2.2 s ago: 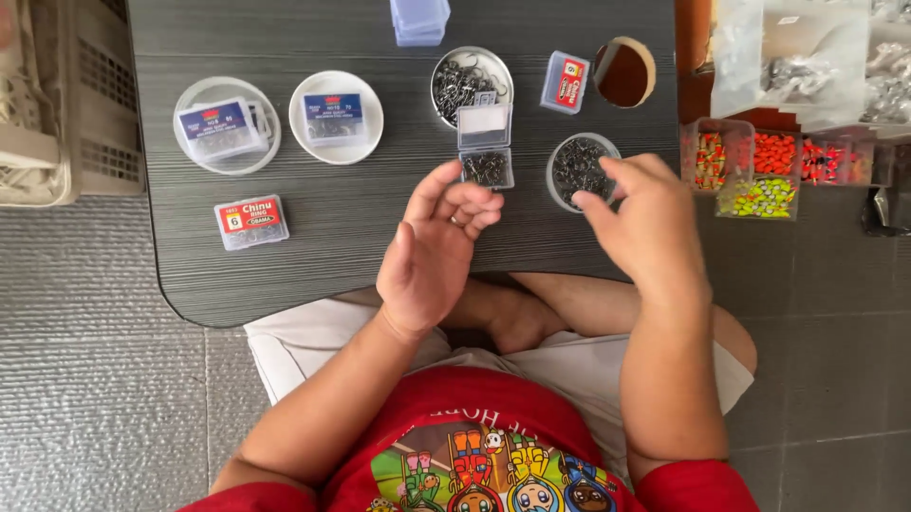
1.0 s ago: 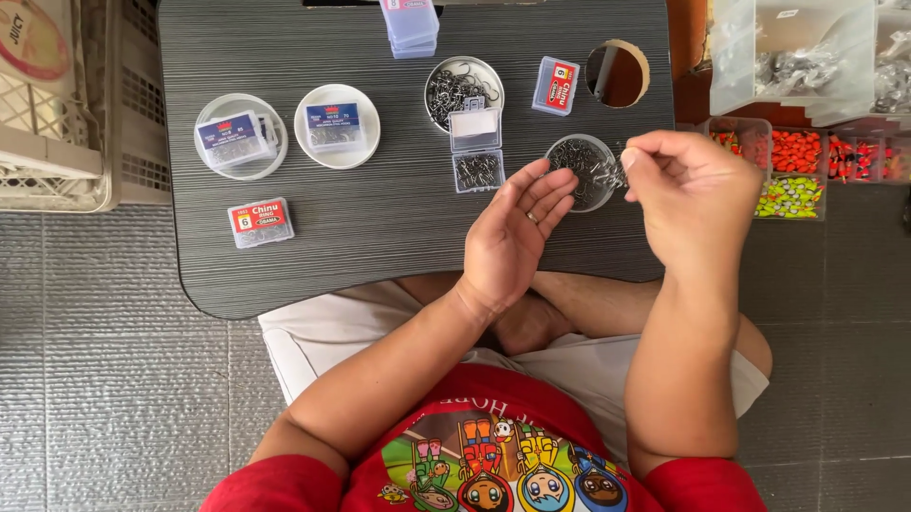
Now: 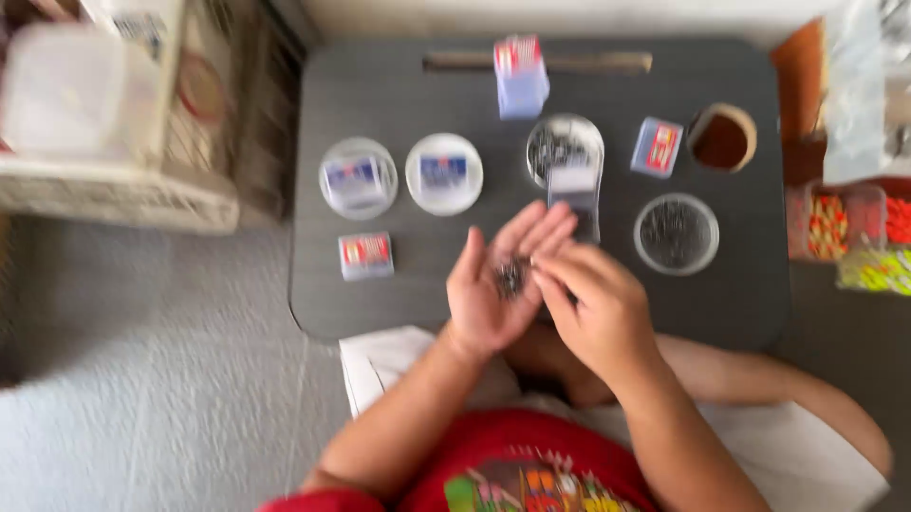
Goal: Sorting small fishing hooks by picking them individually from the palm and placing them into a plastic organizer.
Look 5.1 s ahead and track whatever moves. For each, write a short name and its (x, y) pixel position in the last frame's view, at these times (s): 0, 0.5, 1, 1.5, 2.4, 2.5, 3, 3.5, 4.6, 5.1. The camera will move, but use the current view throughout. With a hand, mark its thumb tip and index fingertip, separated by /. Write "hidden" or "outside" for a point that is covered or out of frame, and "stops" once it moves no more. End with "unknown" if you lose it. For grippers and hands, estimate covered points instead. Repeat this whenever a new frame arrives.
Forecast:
bunch of small dark fishing hooks: (510, 279) (483, 263) (477, 265) (471, 266) (483, 272) (481, 269) (478, 272) stops
left hand: (467, 231)/(536, 205) (447, 217)/(516, 195) (439, 216)/(510, 191) (424, 223)/(492, 188) (444, 224)/(516, 196) (441, 222)/(510, 193) (440, 223)/(510, 194) (426, 227)/(489, 188) (423, 226)/(485, 186) (433, 226)/(501, 192)
right hand: (537, 274)/(534, 261) (496, 257)/(496, 250) (517, 252)/(516, 250) (581, 230)/(575, 226) (489, 247)/(482, 250) (500, 247)/(492, 247) (526, 245)/(524, 240) (531, 240)/(525, 231) (574, 231)/(585, 213) (489, 249)/(477, 241)

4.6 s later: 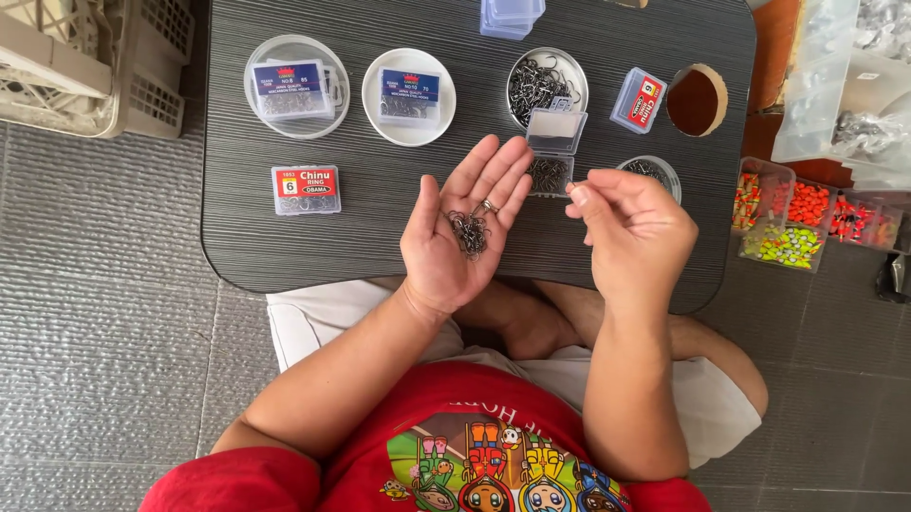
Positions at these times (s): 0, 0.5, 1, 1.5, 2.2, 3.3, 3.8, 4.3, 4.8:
bunch of small dark fishing hooks: (468, 232) (473, 236) (469, 235) (471, 234) (450, 208) stops
left hand: (419, 178)/(493, 136) (430, 179)/(509, 144) (423, 177)/(502, 141) (422, 176)/(499, 136) (420, 143)/(495, 125) (412, 133)/(491, 117) stops
right hand: (584, 194)/(597, 176) (499, 209)/(487, 199) (538, 205)/(534, 194) (584, 190)/(584, 178) (468, 191)/(460, 183) (584, 176)/(579, 164) (466, 210)/(466, 198) (497, 209)/(492, 206) (573, 191)/(569, 187)

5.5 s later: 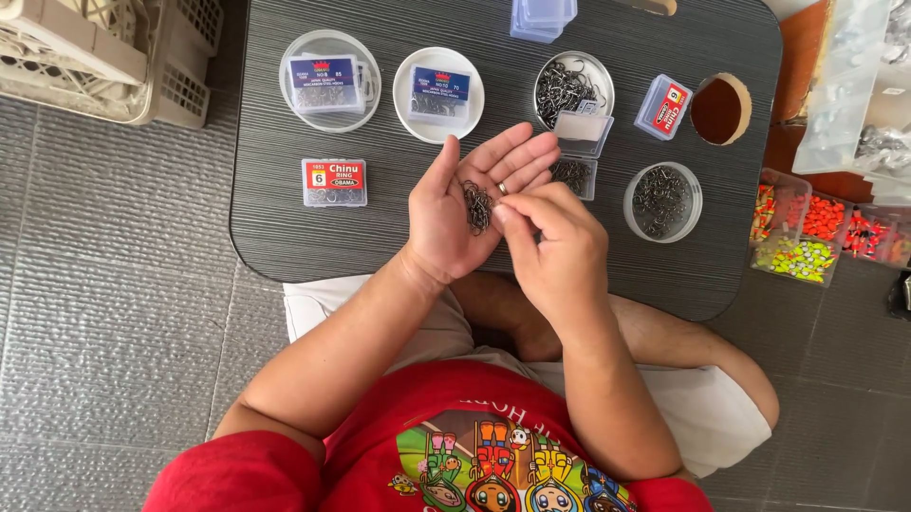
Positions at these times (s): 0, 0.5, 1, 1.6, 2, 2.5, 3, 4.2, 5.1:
left hand: (444, 137)/(527, 123) (441, 132)/(525, 121) (447, 135)/(531, 127) (453, 142)/(534, 133) (450, 135)/(533, 128) (451, 133)/(534, 127) (447, 136)/(533, 126) (444, 135)/(530, 123) (466, 137)/(548, 140)
right hand: (502, 205)/(494, 202) (583, 188)/(573, 184) (515, 198)/(508, 194) (496, 189)/(494, 190) (569, 192)/(564, 184) (591, 181)/(600, 163) (485, 229)/(491, 223) (597, 185)/(597, 176) (568, 168)/(573, 159)

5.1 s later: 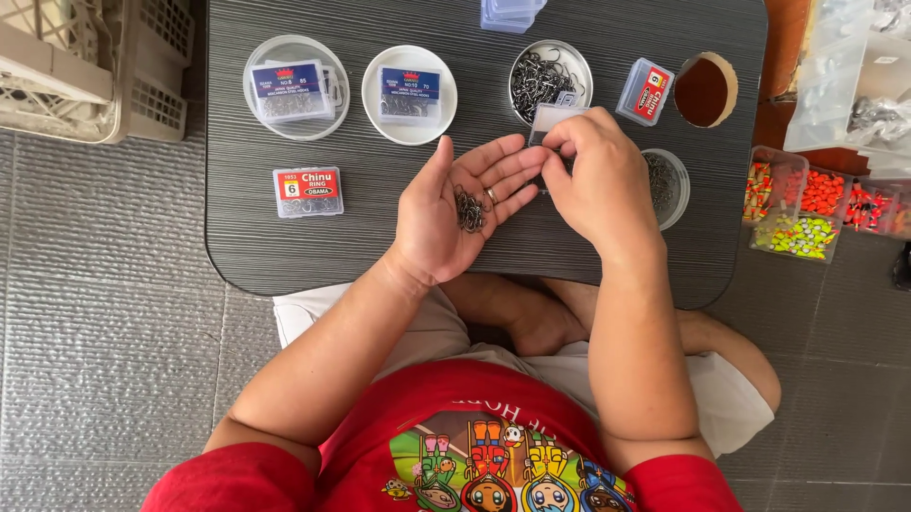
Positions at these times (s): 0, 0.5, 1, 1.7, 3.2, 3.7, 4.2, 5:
bunch of small dark fishing hooks: (468, 210) (470, 210) (471, 211) (465, 207) (455, 210) (446, 209) (449, 223) (452, 219)
left hand: (437, 135)/(522, 133) (438, 133)/(525, 143) (439, 132)/(525, 151) (425, 130)/(515, 145) (403, 134)/(503, 128) (385, 132)/(490, 121) (395, 137)/(499, 130) (391, 137)/(492, 134)
right hand: (546, 159)/(550, 150) (544, 152)/(552, 148) (548, 150)/(548, 155) (569, 170)/(571, 172) (486, 197)/(476, 190) (576, 173)/(577, 157) (445, 194)/(431, 184) (463, 190)/(453, 189)

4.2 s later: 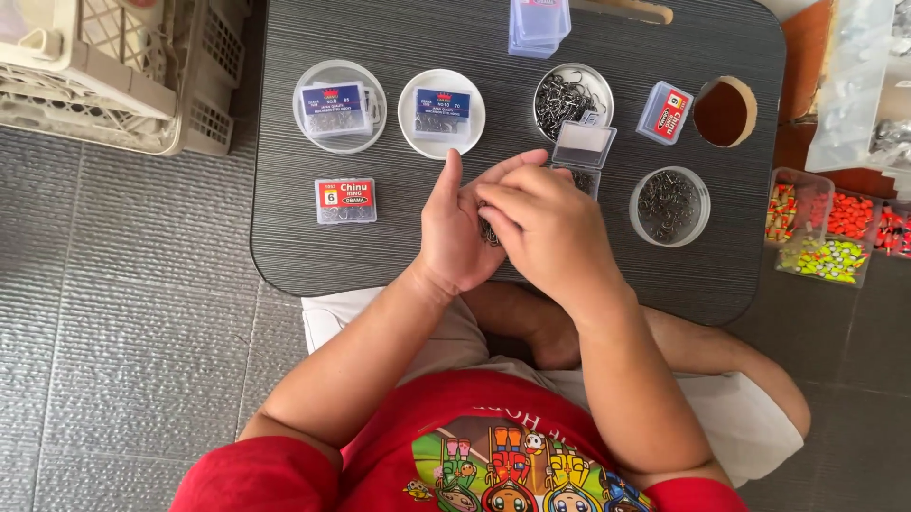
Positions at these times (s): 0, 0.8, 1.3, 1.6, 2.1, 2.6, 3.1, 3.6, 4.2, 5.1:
left hand: (442, 151)/(538, 147) (437, 151)/(531, 150) (445, 152)/(539, 151) (444, 162)/(526, 162) (452, 155)/(541, 156) (436, 147)/(526, 136) (438, 149)/(529, 138) (438, 150)/(529, 138) (438, 151)/(530, 137) (424, 156)/(517, 140)
right hand: (488, 203)/(476, 193) (505, 200)/(496, 198) (500, 197)/(493, 182) (508, 197)/(503, 199) (510, 200)/(505, 196) (571, 203)/(582, 183) (598, 218)/(608, 213) (546, 262)/(555, 269) (607, 197)/(621, 189) (514, 218)/(505, 218)

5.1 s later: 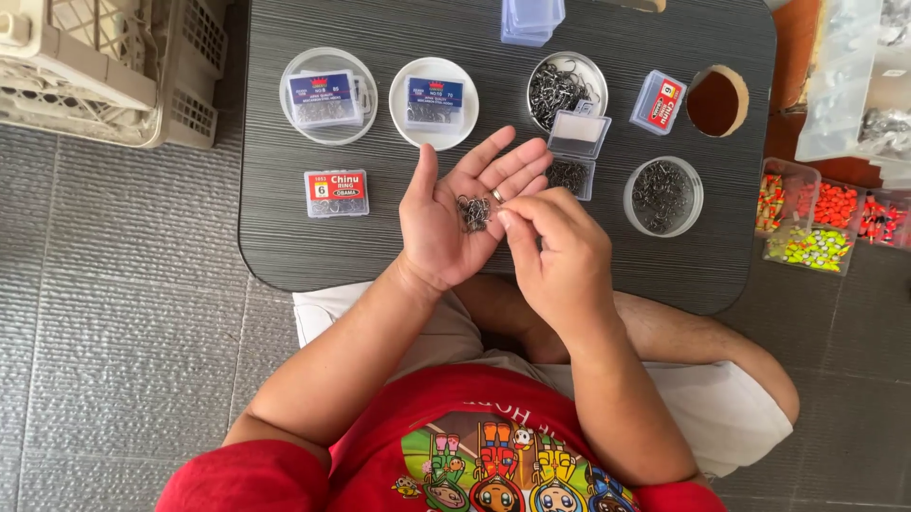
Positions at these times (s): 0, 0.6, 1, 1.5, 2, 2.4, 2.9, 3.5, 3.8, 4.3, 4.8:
left hand: (413, 146)/(509, 129) (417, 143)/(516, 128) (422, 146)/(522, 133) (429, 151)/(522, 141) (427, 144)/(524, 137) (433, 152)/(522, 143) (428, 150)/(518, 141) (428, 149)/(517, 138) (428, 147)/(522, 139) (421, 146)/(516, 134) (421, 145)/(516, 133)
right hand: (507, 209)/(497, 209) (603, 187)/(594, 184) (525, 207)/(519, 204) (513, 210)/(510, 204) (603, 183)/(599, 173) (513, 206)/(501, 200) (504, 202)/(500, 195) (515, 204)/(513, 191) (520, 207)/(518, 202) stops

